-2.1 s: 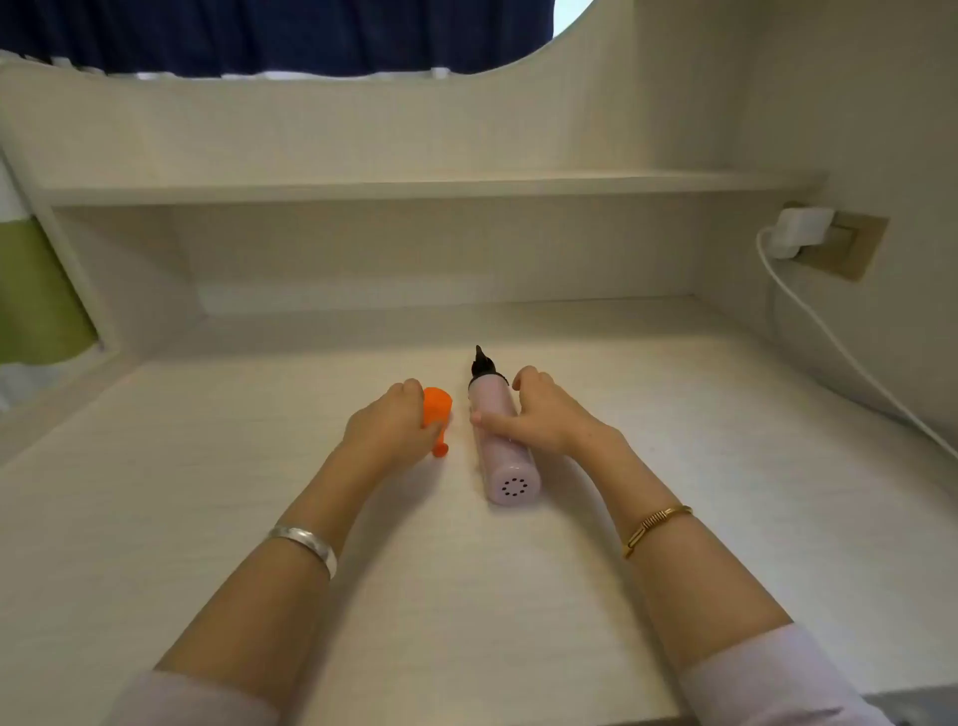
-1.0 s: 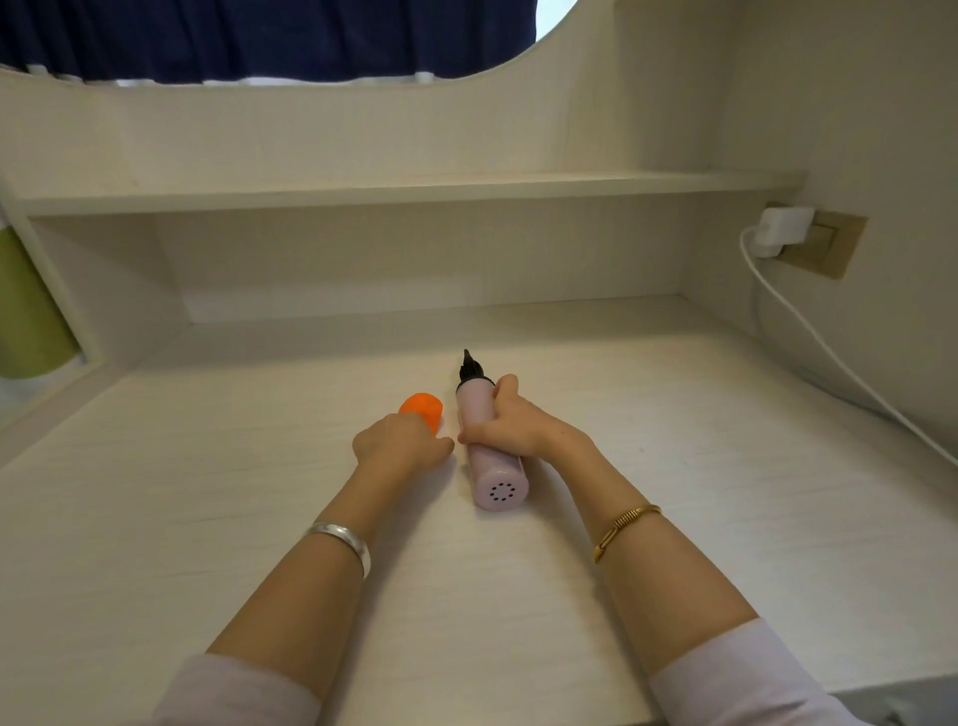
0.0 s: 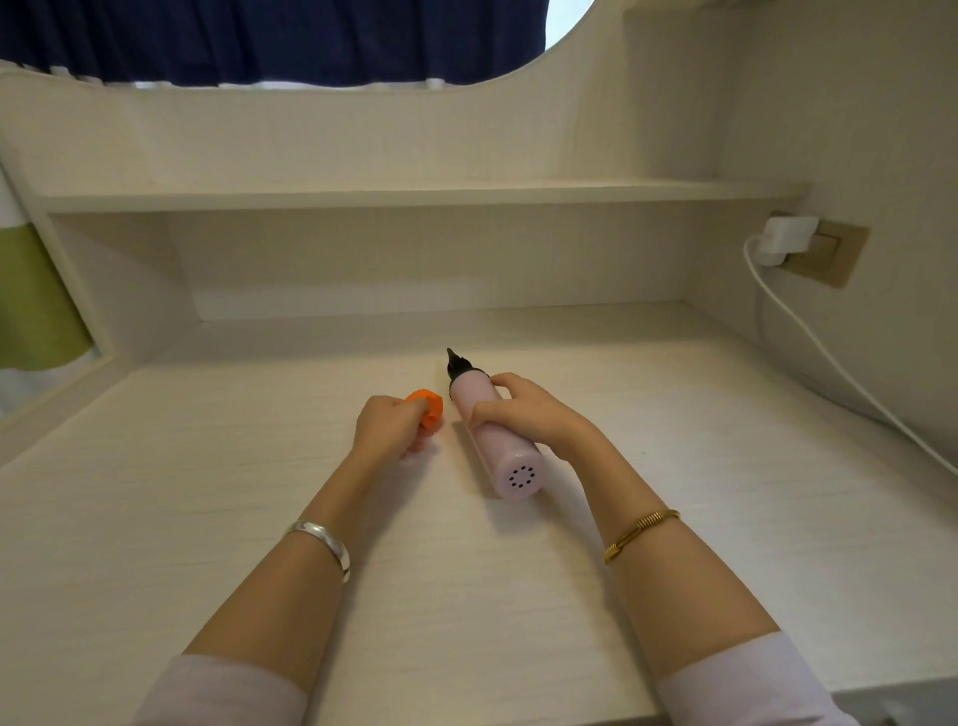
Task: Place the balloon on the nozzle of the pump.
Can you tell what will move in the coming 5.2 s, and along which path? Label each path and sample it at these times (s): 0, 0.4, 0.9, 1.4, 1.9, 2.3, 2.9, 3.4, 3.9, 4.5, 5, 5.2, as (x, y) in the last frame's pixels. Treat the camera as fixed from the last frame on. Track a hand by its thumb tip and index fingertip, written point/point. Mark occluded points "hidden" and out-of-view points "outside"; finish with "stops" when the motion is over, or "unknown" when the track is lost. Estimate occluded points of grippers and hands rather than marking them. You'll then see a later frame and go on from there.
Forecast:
orange balloon: (428, 409) (415, 404) (382, 378) (345, 346) (317, 353) (320, 348) (345, 360) (321, 379) (329, 374) (326, 383) (333, 386) (346, 376)
pink hand pump with black nozzle: (489, 424) (480, 411) (475, 406) (478, 404) (474, 417) (475, 424) (475, 430) (474, 429) (475, 430) (475, 432) (481, 433) (484, 435)
left hand: (426, 413)/(430, 427) (407, 387)/(417, 395) (374, 348)/(384, 362) (344, 333)/(357, 342) (324, 343)/(333, 346) (320, 336)/(335, 346) (333, 339)/(349, 360) (347, 350)/(362, 369) (347, 372)/(368, 374) (353, 355)/(376, 368) (361, 368)/(376, 371) (345, 370)/(374, 365)
right hand: (469, 411)/(481, 385) (468, 403)/(470, 374) (480, 416)/(459, 377) (482, 417)/(458, 394) (487, 431)/(451, 410) (488, 439)/(451, 418) (488, 446)/(458, 429) (485, 444)/(460, 431) (485, 446)/(460, 434) (486, 449)/(459, 435) (495, 453)/(465, 437) (496, 454)/(466, 437)

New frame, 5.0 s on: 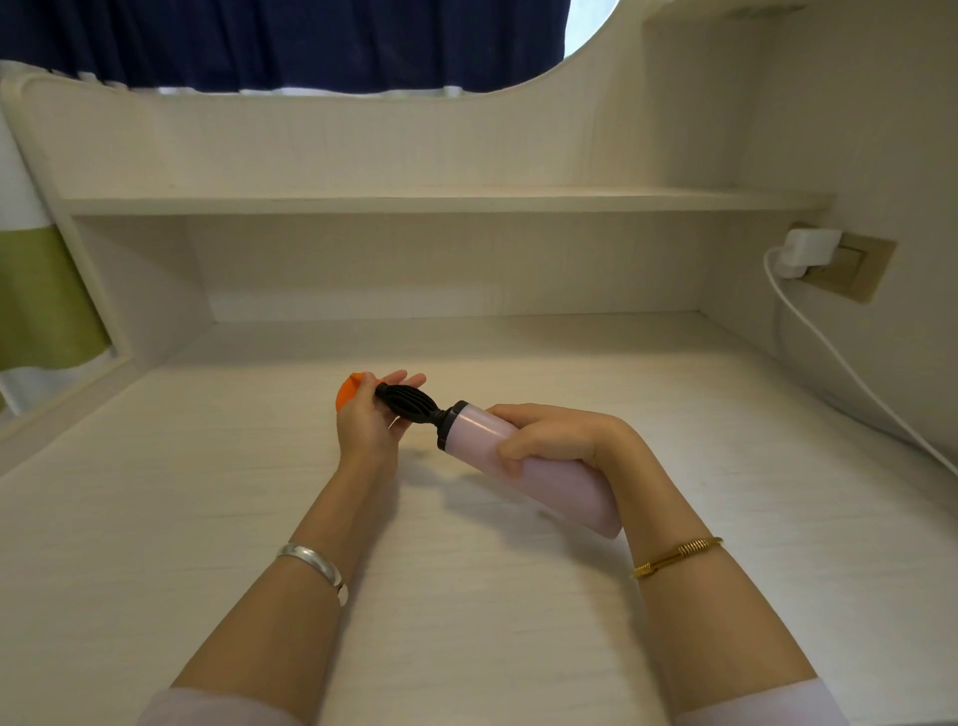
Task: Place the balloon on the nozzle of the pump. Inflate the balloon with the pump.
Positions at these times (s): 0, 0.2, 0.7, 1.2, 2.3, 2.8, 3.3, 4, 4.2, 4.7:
orange balloon: (346, 392) (359, 383) (330, 391) (353, 371) (331, 406) (321, 387) (319, 390) (311, 435) (303, 427) (237, 395)
pink hand pump with black nozzle: (494, 445) (496, 446) (499, 449) (498, 448) (498, 439) (498, 430) (504, 435) (487, 437) (480, 421) (511, 393)
left hand: (373, 374)/(388, 378) (358, 376)/(387, 372) (356, 388)/(364, 372) (375, 386)/(359, 368) (363, 369)/(384, 379) (350, 346)/(376, 363) (371, 358)/(382, 360) (366, 399)/(369, 401) (358, 387)/(363, 387) (306, 392)/(305, 386)
right hand: (507, 465)/(476, 447) (509, 466)/(478, 448) (513, 469)/(481, 451) (513, 469)/(481, 451) (503, 468)/(477, 440) (507, 453)/(479, 436) (513, 455)/(486, 443) (480, 473)/(476, 431) (478, 445)/(475, 403) (550, 402)/(547, 382)

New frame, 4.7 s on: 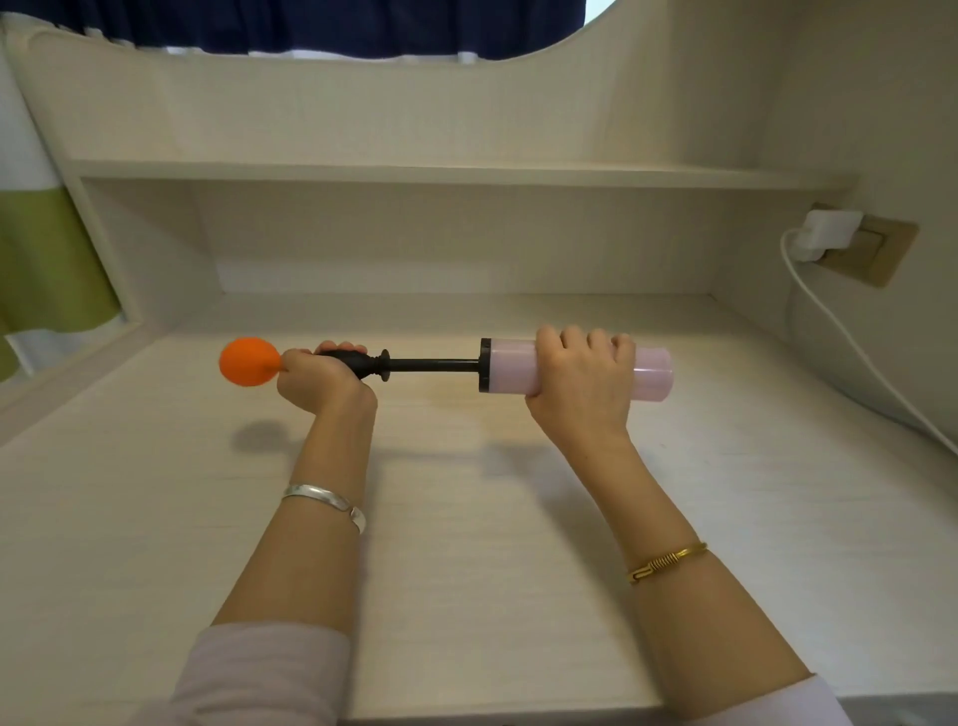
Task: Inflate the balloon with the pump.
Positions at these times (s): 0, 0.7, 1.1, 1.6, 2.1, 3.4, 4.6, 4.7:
orange balloon: (249, 361) (244, 366) (307, 360) (291, 365) (270, 359) (271, 366) (259, 367) (271, 351)
pink hand pump with black nozzle: (519, 367) (516, 368) (490, 381) (501, 373) (533, 367) (533, 368) (545, 369) (525, 371)
left hand: (316, 361)/(315, 354) (306, 365)/(306, 359) (368, 366)/(368, 359) (350, 366)/(353, 358) (331, 361)/(327, 354) (339, 364)/(333, 358) (327, 362)/(330, 355) (341, 358)/(346, 352)
right hand: (558, 377)/(556, 357) (560, 375)/(551, 363) (533, 390)/(517, 376) (544, 382)/(529, 366) (577, 379)/(564, 363) (578, 380)/(557, 358) (589, 379)/(569, 358) (569, 381)/(550, 361)

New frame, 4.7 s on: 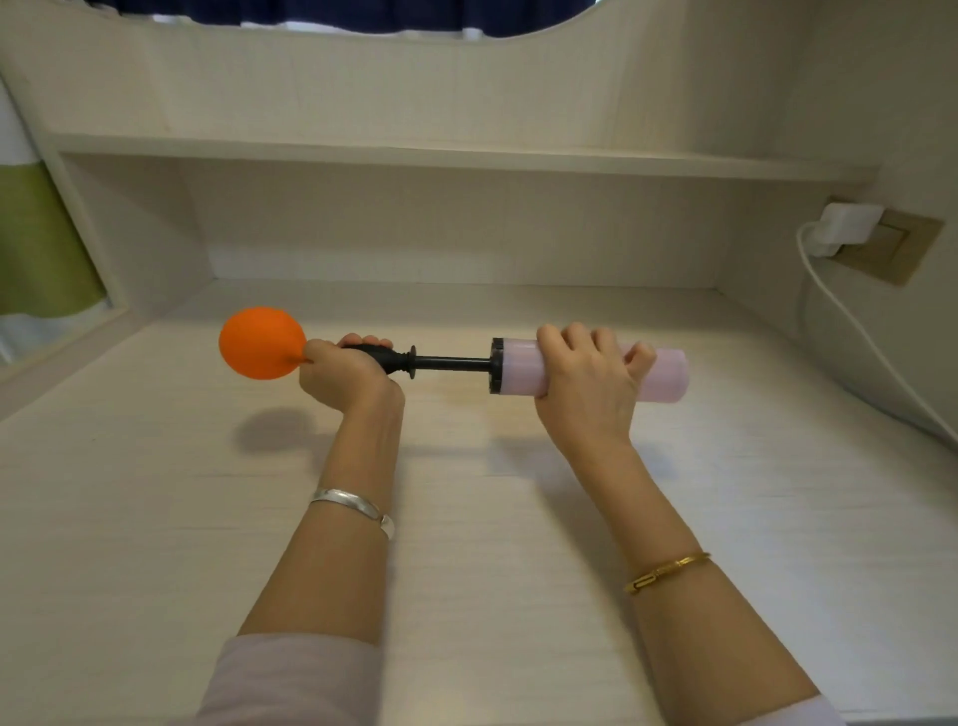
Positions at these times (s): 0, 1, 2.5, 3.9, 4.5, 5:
orange balloon: (262, 343) (258, 350) (283, 343) (278, 343) (287, 337) (288, 335)
pink hand pump with black nozzle: (530, 368) (551, 364) (514, 370) (554, 363) (538, 368) (520, 370)
left hand: (336, 351)/(342, 345) (334, 352)/(335, 345) (351, 351)/(357, 344) (352, 351)/(358, 345) (360, 348)/(367, 342) (362, 347)/(367, 343)
right hand: (576, 379)/(556, 358) (595, 377)/(579, 354) (566, 389)/(539, 357) (598, 377)/(578, 346) (585, 380)/(564, 348) (567, 386)/(544, 352)

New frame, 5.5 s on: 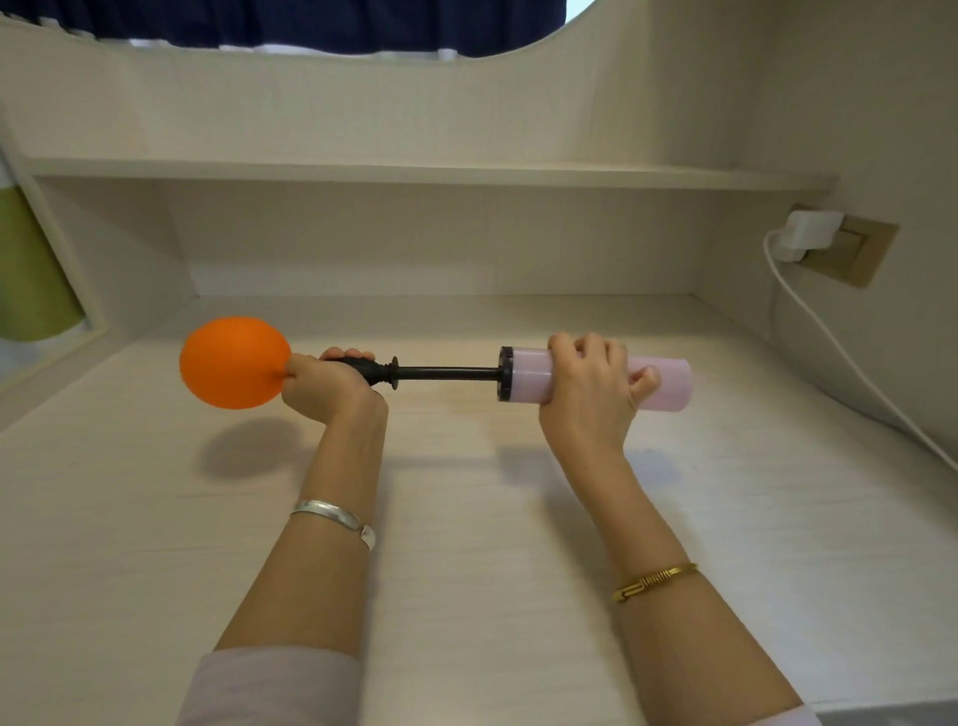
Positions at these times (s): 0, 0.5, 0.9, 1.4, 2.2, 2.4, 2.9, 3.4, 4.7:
orange balloon: (235, 362) (216, 365) (254, 358) (239, 357) (243, 355) (241, 351) (236, 350) (206, 343) (204, 361)
pink hand pump with black nozzle: (539, 376) (548, 370) (497, 377) (512, 378) (491, 380) (485, 374) (497, 377) (538, 369) (547, 372)
left hand: (316, 364)/(322, 359) (303, 369)/(304, 364) (335, 369)/(341, 363) (324, 362)/(332, 359) (333, 365)/(339, 362) (330, 359)/(335, 356) (325, 362)/(330, 358) (307, 359)/(308, 357) (305, 367)/(304, 366)
right hand: (580, 392)/(558, 358) (591, 384)/(569, 355) (547, 393)/(520, 362) (557, 393)/(534, 360) (538, 398)/(515, 366) (537, 394)/(510, 359) (543, 403)/(518, 364) (582, 388)/(560, 351) (589, 387)/(571, 356)

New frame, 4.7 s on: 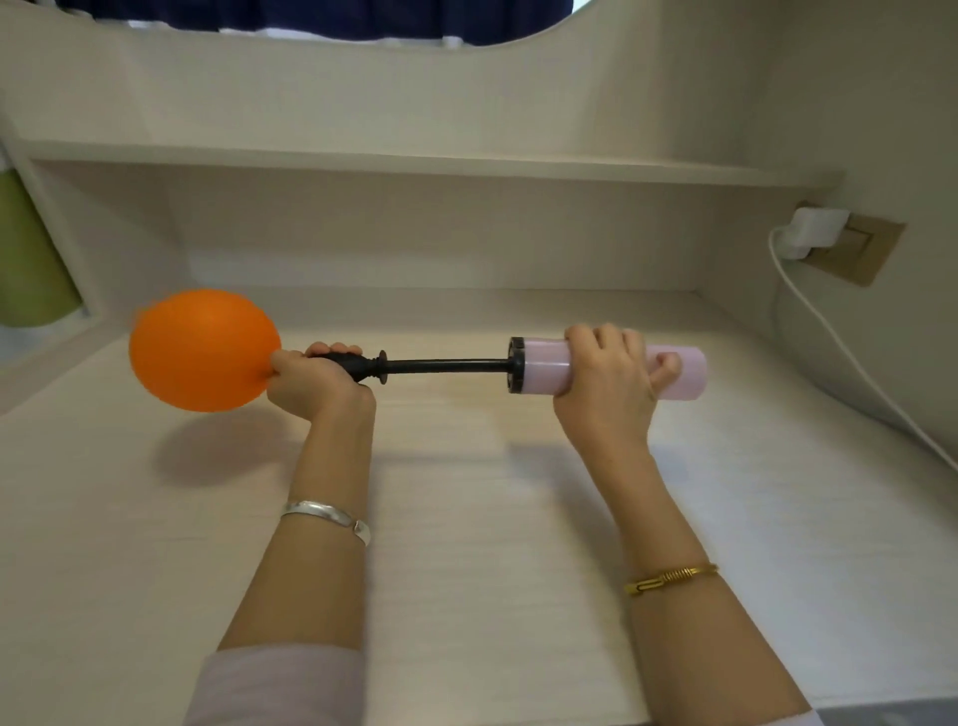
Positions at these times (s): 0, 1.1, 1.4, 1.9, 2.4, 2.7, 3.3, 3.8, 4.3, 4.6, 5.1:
orange balloon: (205, 350) (228, 331) (199, 345) (209, 334) (239, 322) (192, 337) (217, 348) (238, 327) (190, 340) (230, 326) (223, 338)
pink hand pump with black nozzle: (551, 367) (486, 371) (545, 367) (521, 365) (491, 375) (553, 364) (530, 368) (495, 375) (540, 362) (498, 373) (523, 368)
left hand: (307, 358)/(306, 356) (331, 352)/(335, 350) (303, 355)/(309, 353) (313, 347)/(319, 346) (339, 351)/(346, 349) (302, 353)/(309, 351) (320, 355)/(334, 351) (341, 354)/(351, 350) (301, 356)/(311, 350) (335, 354)/(345, 350) (332, 354)/(340, 349)
right hand: (592, 382)/(574, 351) (537, 392)/(510, 355) (590, 382)/(570, 348) (571, 380)/(549, 349) (539, 394)/(515, 358) (597, 382)/(577, 346) (575, 387)/(552, 348) (542, 396)/(517, 358) (584, 386)/(563, 344) (548, 393)/(523, 351) (571, 398)/(549, 353)

